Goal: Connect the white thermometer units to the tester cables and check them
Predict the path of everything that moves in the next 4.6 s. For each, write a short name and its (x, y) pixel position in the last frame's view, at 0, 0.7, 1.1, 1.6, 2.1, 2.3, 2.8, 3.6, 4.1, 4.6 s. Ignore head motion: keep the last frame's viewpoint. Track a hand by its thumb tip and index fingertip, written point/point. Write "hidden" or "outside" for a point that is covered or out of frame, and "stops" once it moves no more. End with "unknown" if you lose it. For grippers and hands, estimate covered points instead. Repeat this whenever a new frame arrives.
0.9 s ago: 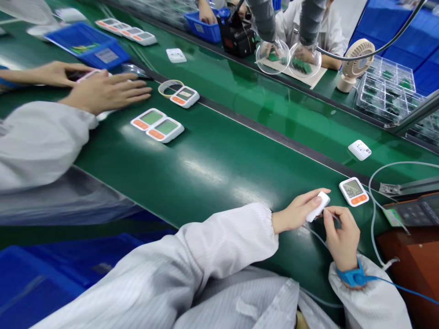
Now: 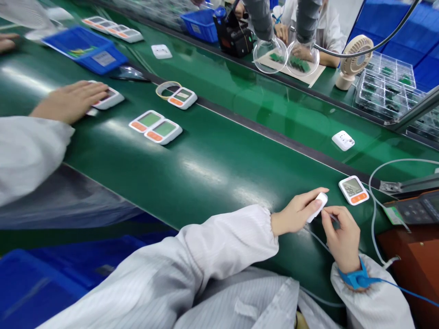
white thermometer unit with orange buttons: (318, 207) (319, 206) (318, 206) (310, 193) (328, 203) stops
left hand: (323, 201)/(328, 192) (323, 203)/(328, 191) (322, 204)/(329, 193) (322, 198)/(312, 173) (328, 216)/(326, 185) stops
right hand: (325, 211)/(322, 214) (326, 211)/(323, 214) (324, 211)/(321, 216) (324, 215)/(328, 203) (336, 211)/(339, 194) (335, 210)/(339, 193) stops

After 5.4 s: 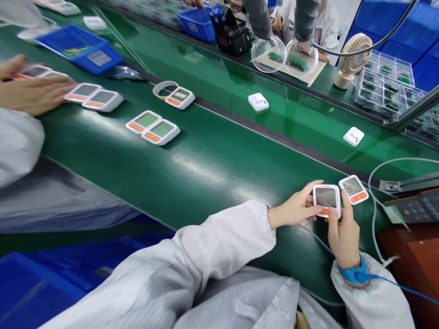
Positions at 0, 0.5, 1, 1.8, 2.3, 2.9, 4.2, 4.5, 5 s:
white thermometer unit with orange buttons: (327, 200) (323, 184) stops
white thermometer unit with orange buttons: (161, 133) (161, 133) (164, 131) (252, 155) (314, 219) (309, 213) (312, 211) stops
thin grey tester cable: (315, 235) (315, 235) (289, 223) (332, 212) (327, 213) (320, 217) (320, 217) hidden hidden
left hand: (327, 211)/(323, 184) (298, 176)/(301, 167) (204, 140)/(187, 130) (256, 165)/(253, 138) (318, 214)/(329, 198) (316, 208)/(327, 196) (318, 207)/(327, 196) (319, 208)/(328, 197) (320, 212)/(326, 195)
right hand: (333, 209)/(341, 193) (335, 205)/(339, 193) (302, 225)/(303, 229) (334, 222)/(336, 208) (331, 216)/(327, 213) (324, 216)/(321, 219) (323, 215)/(321, 219) (321, 216)/(319, 221) (323, 216)/(323, 217)

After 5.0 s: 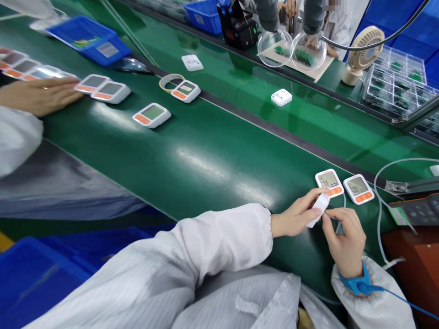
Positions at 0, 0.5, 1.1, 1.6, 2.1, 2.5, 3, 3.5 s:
white thermometer unit with orange buttons: (318, 209) (324, 205) (329, 204) stops
left hand: (324, 210)/(330, 193) (328, 209)/(327, 186) (327, 220)/(331, 185) stops
right hand: (327, 214)/(327, 215) (323, 214)/(339, 193) (333, 211)/(344, 191) stops

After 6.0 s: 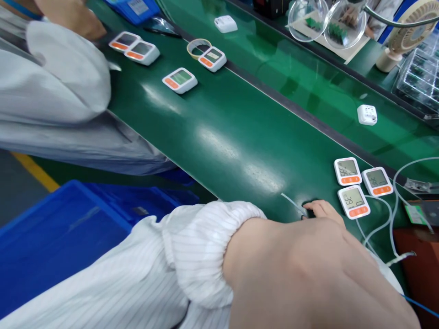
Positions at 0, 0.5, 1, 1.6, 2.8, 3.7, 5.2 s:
white thermometer unit with orange buttons: (180, 80) (180, 80) (182, 80) (297, 157) (333, 193) stops
thin grey tester cable: hidden (293, 205) (297, 204) (309, 197) (339, 201) stops

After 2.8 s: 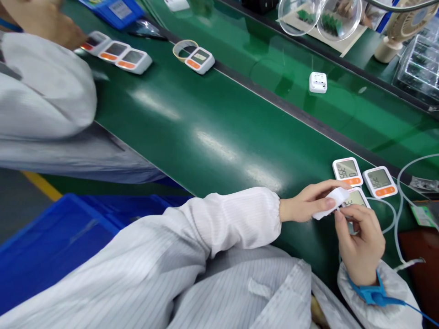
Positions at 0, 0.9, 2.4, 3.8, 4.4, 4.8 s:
white thermometer unit with orange buttons: (331, 202) (332, 202) (333, 203) (335, 201) (330, 191) (344, 198)
thin grey tester cable: (338, 209) (338, 210) (339, 210) (330, 247) (333, 242) (335, 239)
left hand: (338, 203)/(353, 192) (339, 203)/(355, 194) (338, 203)/(350, 189) (337, 208)/(351, 190) (344, 205)/(335, 170) (340, 214)/(355, 176)
right hand: (339, 211)/(341, 213) (339, 212)/(339, 215) (339, 210)/(338, 213) (337, 208)/(337, 213) (331, 213)/(353, 191) (344, 212)/(364, 191)

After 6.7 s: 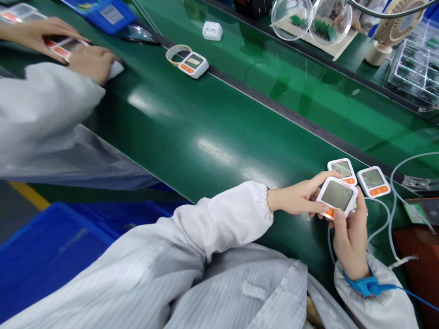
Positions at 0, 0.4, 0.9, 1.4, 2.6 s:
white thermometer unit with orange buttons: (336, 198) (336, 198) (336, 198) (335, 199) (307, 199)
left hand: (333, 212)/(345, 178) (334, 212)/(345, 178) (334, 213)/(345, 179) (332, 212)/(345, 179) (320, 157)/(321, 167)
right hand: (337, 211)/(356, 188) (337, 211)/(355, 188) (338, 210)/(355, 188) (334, 210)/(353, 188) (313, 210)/(316, 193)

